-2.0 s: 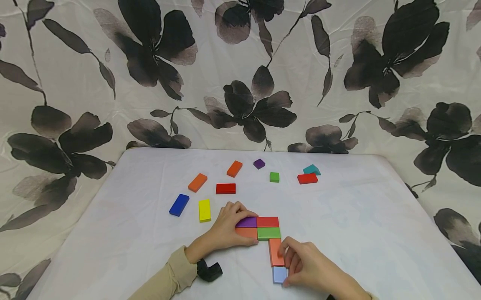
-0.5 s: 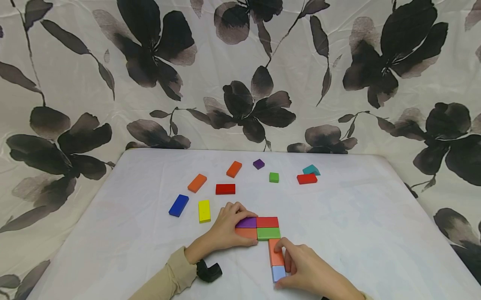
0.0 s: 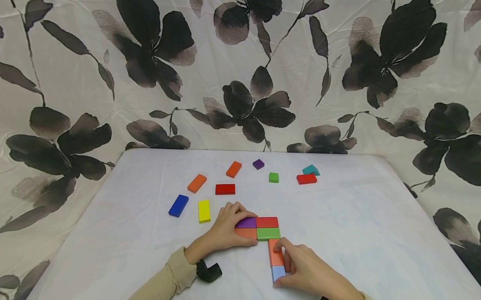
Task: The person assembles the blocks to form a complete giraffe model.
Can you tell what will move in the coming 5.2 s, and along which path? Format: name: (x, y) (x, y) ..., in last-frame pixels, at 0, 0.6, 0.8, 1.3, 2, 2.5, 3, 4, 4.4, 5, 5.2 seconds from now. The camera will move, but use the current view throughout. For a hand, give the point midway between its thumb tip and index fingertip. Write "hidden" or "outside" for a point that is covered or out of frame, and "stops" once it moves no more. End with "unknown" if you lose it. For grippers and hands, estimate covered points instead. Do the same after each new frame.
yellow rectangular block: (204, 211) (204, 211) (204, 211) (204, 211) (204, 211) (204, 210) (205, 218) (236, 265) (239, 259) (239, 254) (239, 253)
left hand: (250, 228) (250, 228) (250, 228) (250, 228) (224, 207) (202, 209) (203, 218) (234, 264) (234, 258) (234, 252) (234, 252)
right hand: (267, 266) (267, 247) (264, 239) stops

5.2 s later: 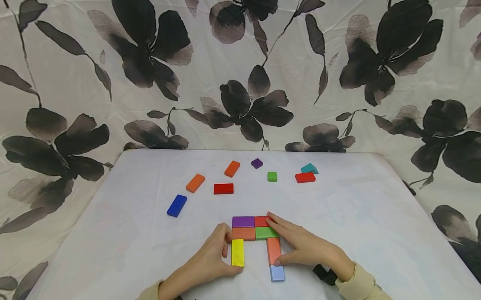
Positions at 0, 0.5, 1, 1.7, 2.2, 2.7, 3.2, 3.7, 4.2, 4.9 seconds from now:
left hand: (232, 251) (232, 251) (236, 231) (245, 227) (244, 227) (242, 228) (236, 237) (235, 228) (222, 205) (219, 179)

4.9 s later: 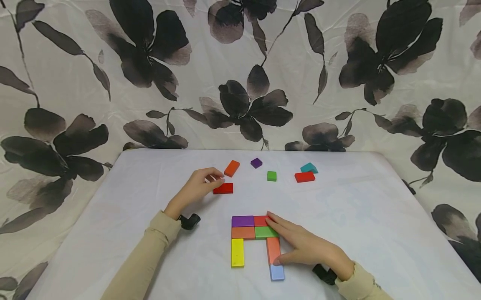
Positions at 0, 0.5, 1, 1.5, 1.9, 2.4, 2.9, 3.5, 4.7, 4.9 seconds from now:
small green square block: (271, 176) (271, 176) (271, 176) (266, 178) (254, 178) (219, 197) (213, 236) (218, 272) (232, 279) (234, 279)
left hand: (218, 179) (244, 161) (268, 172) (262, 179) (250, 179) (218, 199) (211, 236) (218, 270) (223, 278) (225, 274)

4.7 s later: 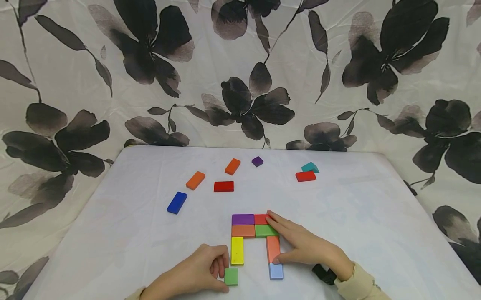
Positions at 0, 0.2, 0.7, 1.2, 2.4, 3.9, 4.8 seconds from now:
left hand: (222, 276) (225, 272) (231, 268) (232, 266) (228, 253) (230, 261) (231, 251)

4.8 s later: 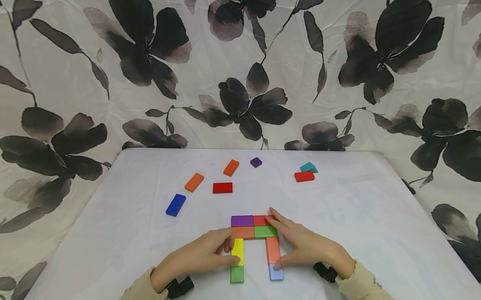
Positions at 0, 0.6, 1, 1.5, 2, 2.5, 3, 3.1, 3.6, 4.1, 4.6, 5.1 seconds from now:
red rectangular block: (304, 177) (304, 177) (304, 177) (302, 177) (304, 176) (305, 178) (297, 187) (294, 190) (285, 202) (282, 211) stops
left hand: (230, 252) (233, 222) (234, 226) stops
right hand: (262, 237) (288, 188) (307, 167) (307, 172) (301, 175) (300, 177) (290, 185) (287, 188) (279, 200) (275, 211) (274, 214) unknown

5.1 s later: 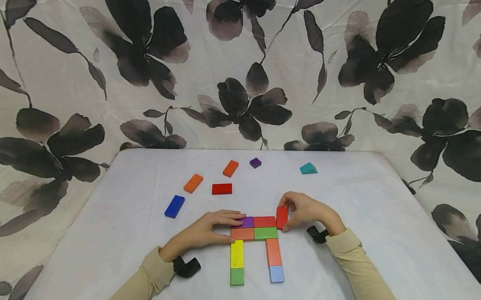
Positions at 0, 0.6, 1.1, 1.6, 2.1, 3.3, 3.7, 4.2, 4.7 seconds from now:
red rectangular block: (222, 189) (222, 189) (222, 189) (222, 189) (222, 189) (222, 189) (230, 190) (255, 183) (283, 185)

